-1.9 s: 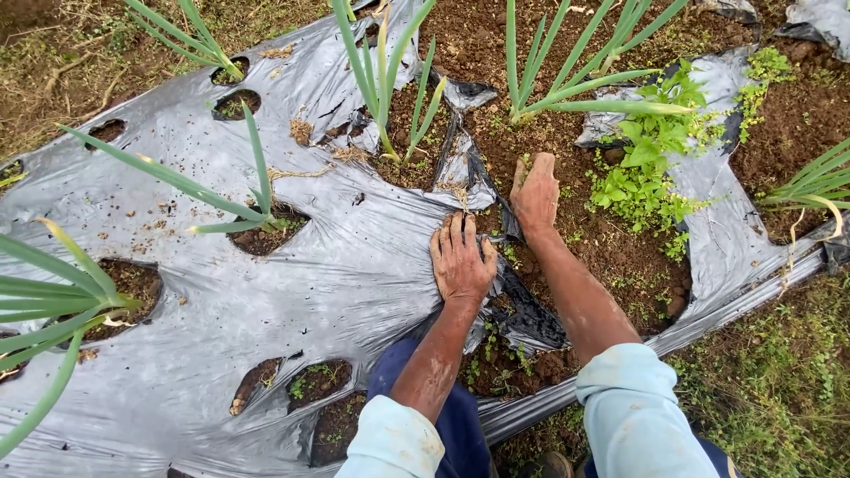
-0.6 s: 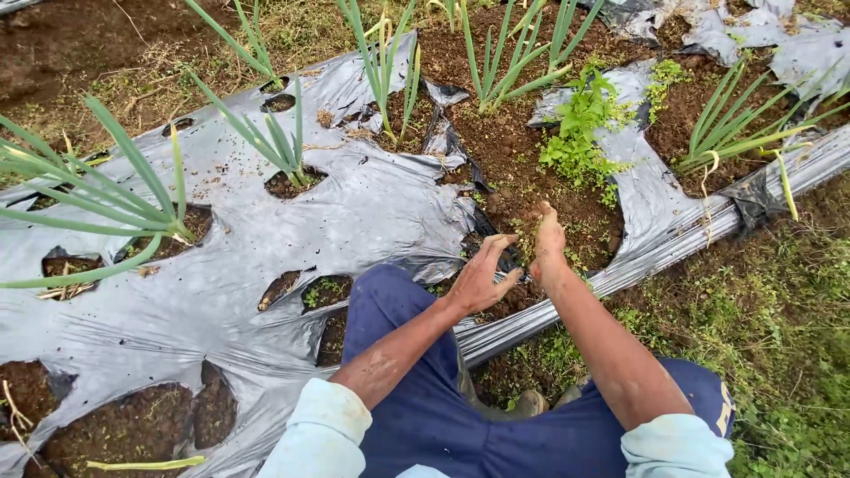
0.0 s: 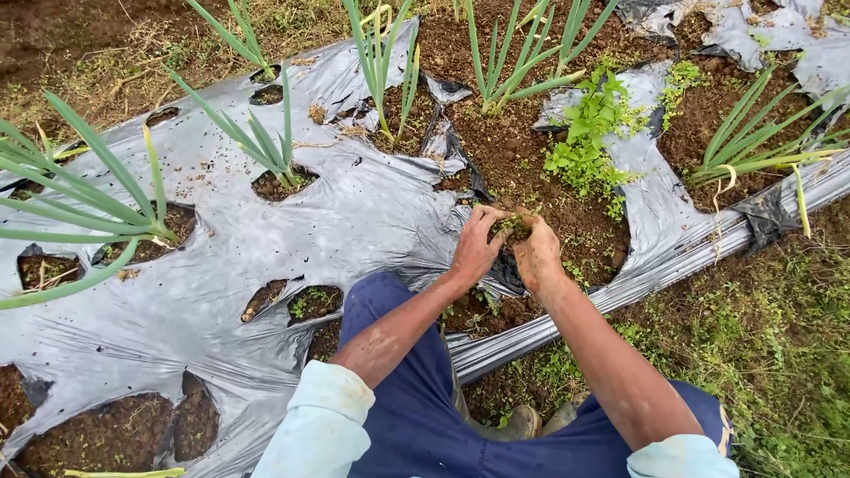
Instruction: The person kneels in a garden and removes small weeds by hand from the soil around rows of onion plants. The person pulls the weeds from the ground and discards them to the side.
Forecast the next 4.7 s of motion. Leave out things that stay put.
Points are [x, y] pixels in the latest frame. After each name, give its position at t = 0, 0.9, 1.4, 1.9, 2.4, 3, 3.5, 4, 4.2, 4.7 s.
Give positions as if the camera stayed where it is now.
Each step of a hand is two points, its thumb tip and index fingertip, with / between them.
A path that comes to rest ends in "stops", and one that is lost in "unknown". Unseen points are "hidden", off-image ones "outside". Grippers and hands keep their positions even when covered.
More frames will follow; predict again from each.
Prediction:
clump of small weeds with soil: [511, 227] [495, 178] [496, 171] [481, 167] [495, 175] [489, 176] [487, 167] [487, 164] stops
left hand: [507, 232]/[510, 219] [500, 187]/[497, 176] [497, 174]/[490, 172] [492, 173]/[485, 167] [504, 184]/[496, 164] [495, 185]/[497, 168] [488, 179]/[485, 167] [491, 173]/[485, 171] [497, 172]/[491, 173] [487, 168]/[481, 162]
right hand: [530, 214]/[536, 220] [496, 179]/[510, 176] [509, 170]/[512, 166] [528, 154]/[529, 152] [512, 174]/[520, 171] [502, 171]/[512, 165] [491, 173]/[494, 165] [499, 168]/[497, 160] [502, 169]/[501, 166] [505, 169]/[513, 165]

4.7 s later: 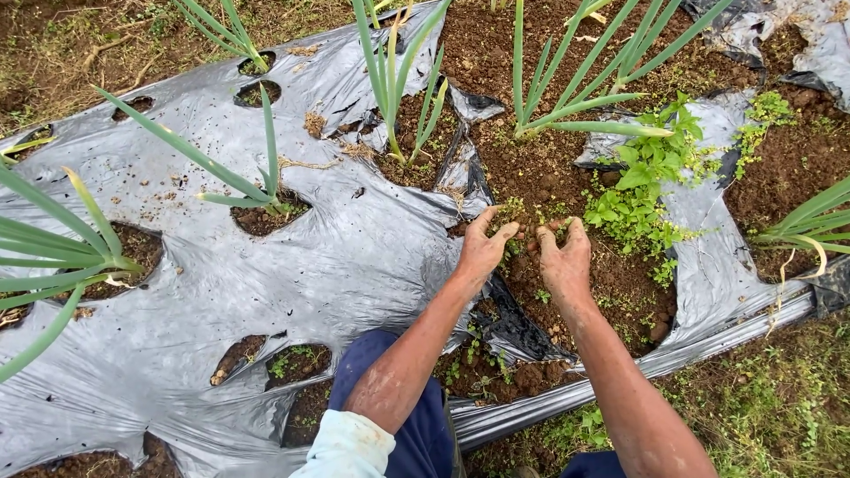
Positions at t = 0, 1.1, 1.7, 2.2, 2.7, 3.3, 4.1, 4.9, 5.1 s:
clump of small weeds with soil: [510, 215] [519, 221] [519, 219] [528, 219] [529, 218] [524, 216] [522, 221] [510, 215] [507, 216]
left hand: [517, 224]/[509, 210] [520, 223]/[516, 224] [520, 224]/[514, 223] [527, 227]/[521, 223] [530, 228]/[525, 225] [527, 229]/[519, 222] [525, 235]/[517, 227] [514, 226]/[506, 217] [515, 226]/[507, 218]
right hand: [539, 230]/[549, 224] [524, 235]/[524, 227] [528, 229]/[527, 226] [541, 239]/[537, 232] [541, 239]/[540, 228] [541, 230]/[537, 224] [537, 233]/[531, 237] [541, 228]/[536, 224] [540, 231]/[540, 221]

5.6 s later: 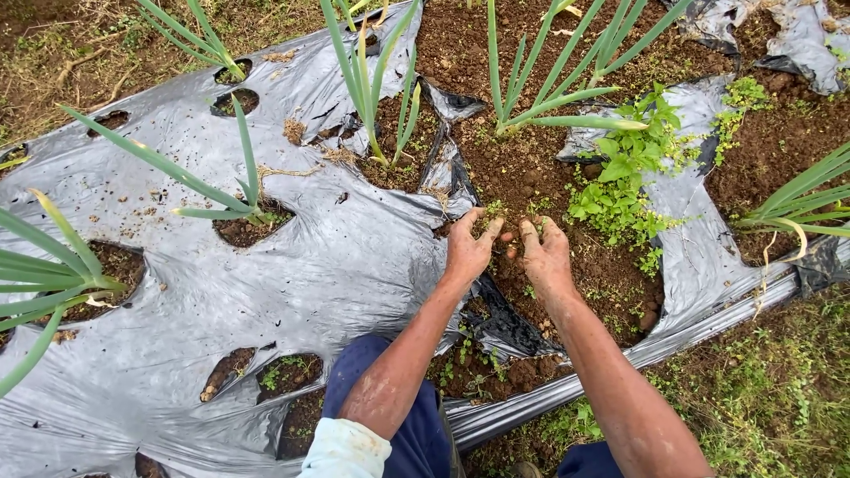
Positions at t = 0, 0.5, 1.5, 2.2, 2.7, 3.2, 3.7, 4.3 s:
clump of small weeds with soil: [491, 215] [504, 221] [513, 226] [512, 223] [510, 225] [510, 223] [496, 221] [503, 219]
left hand: [498, 223]/[493, 220] [510, 229]/[503, 229] [523, 237]/[509, 228] [520, 239]/[526, 228] [521, 249]/[499, 225] [521, 245]/[498, 219] [508, 229]/[510, 220] [509, 228]/[506, 216]
right hand: [521, 222]/[522, 220] [526, 216]/[518, 228] [531, 221]/[517, 229] [558, 219]/[550, 213] [527, 219]/[521, 217] [529, 224]/[524, 227] [562, 209]/[552, 213] [517, 235]/[517, 223]

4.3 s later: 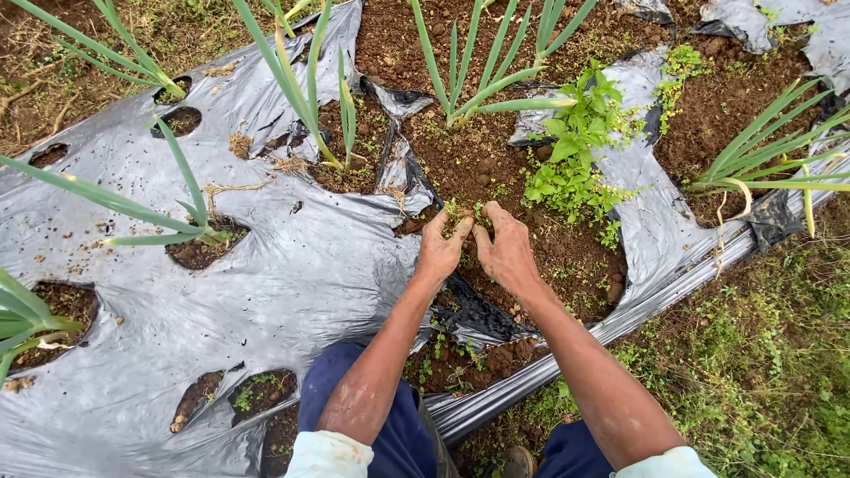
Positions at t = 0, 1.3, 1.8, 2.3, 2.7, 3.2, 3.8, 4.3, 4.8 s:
right hand: [479, 230]/[479, 217] [476, 229]/[474, 210] [474, 223]/[475, 212] [508, 200]/[515, 193] [497, 228]/[487, 203] [471, 222]/[480, 213] [473, 231]/[472, 213] [480, 221]/[479, 215] [496, 210]/[490, 207]

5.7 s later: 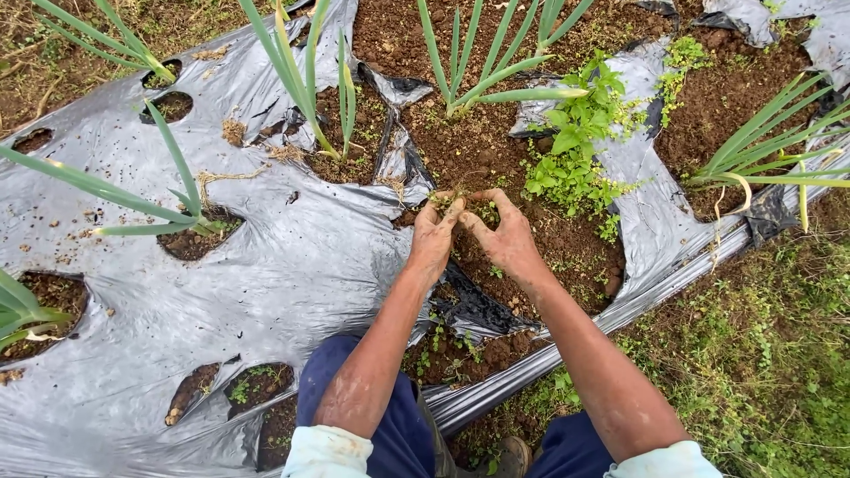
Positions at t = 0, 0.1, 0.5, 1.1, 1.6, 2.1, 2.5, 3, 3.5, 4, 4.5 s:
clump of small weeds with soil: [456, 200] [455, 202] [465, 203] [463, 208] [456, 203] [506, 218] [488, 267] [442, 299] [506, 197] hidden hidden
left hand: [458, 200]/[456, 191] [459, 203]/[458, 196] [460, 205]/[464, 200] [466, 207]/[465, 205] [461, 205]/[461, 198] [492, 230]/[504, 211] [490, 267]/[502, 256] [462, 299]/[472, 293] [510, 222]/[508, 205] [521, 221]/[505, 200] [522, 221]/[505, 200]
right hand: [467, 213]/[474, 199] [466, 216]/[471, 206] [487, 198]/[481, 198] [478, 215]/[475, 208] [496, 203]/[487, 192] [515, 226]/[515, 209] [539, 278]/[539, 257] [571, 303]/[573, 292] [586, 249]/[601, 234] [568, 231]/[573, 228] [600, 193]/[602, 180]

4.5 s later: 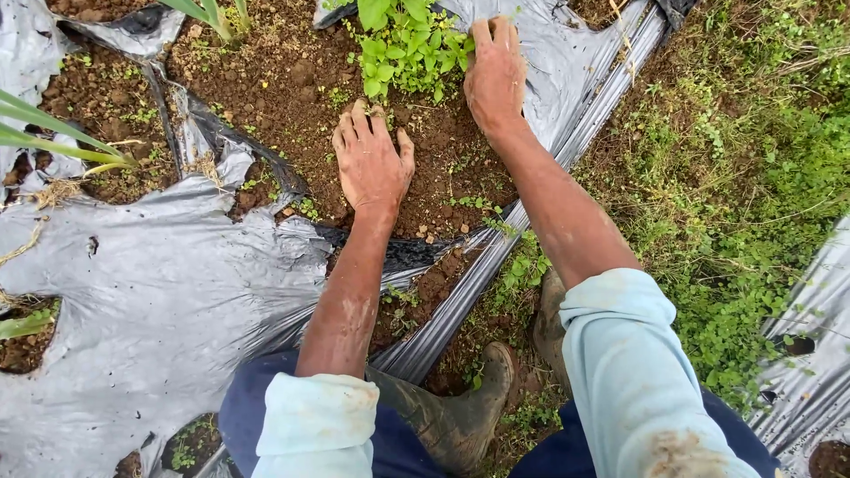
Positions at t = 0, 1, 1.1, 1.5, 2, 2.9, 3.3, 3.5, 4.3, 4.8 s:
broad-leaved green weed: [400, 45] [400, 45] [400, 45] [400, 45] [400, 45] [400, 45] [400, 45] [380, 70] [357, 92] [417, 69]
left hand: [400, 133]/[371, 115] [398, 132]/[372, 118] [398, 132]/[372, 118] [397, 132]/[371, 119] [398, 134]/[371, 117] [396, 134]/[370, 116] [397, 134]/[371, 115] [395, 135]/[367, 109] [380, 133]/[358, 93] [379, 132]/[343, 96]
right hand: [479, 55]/[474, 36] [448, 107]/[453, 94] [444, 102]/[457, 67] [440, 86]/[440, 84] [438, 81]/[432, 55] [423, 90]/[422, 78] [426, 89]/[423, 52] [405, 87]/[405, 72] [371, 88]/[354, 70] [418, 73]/[428, 53]

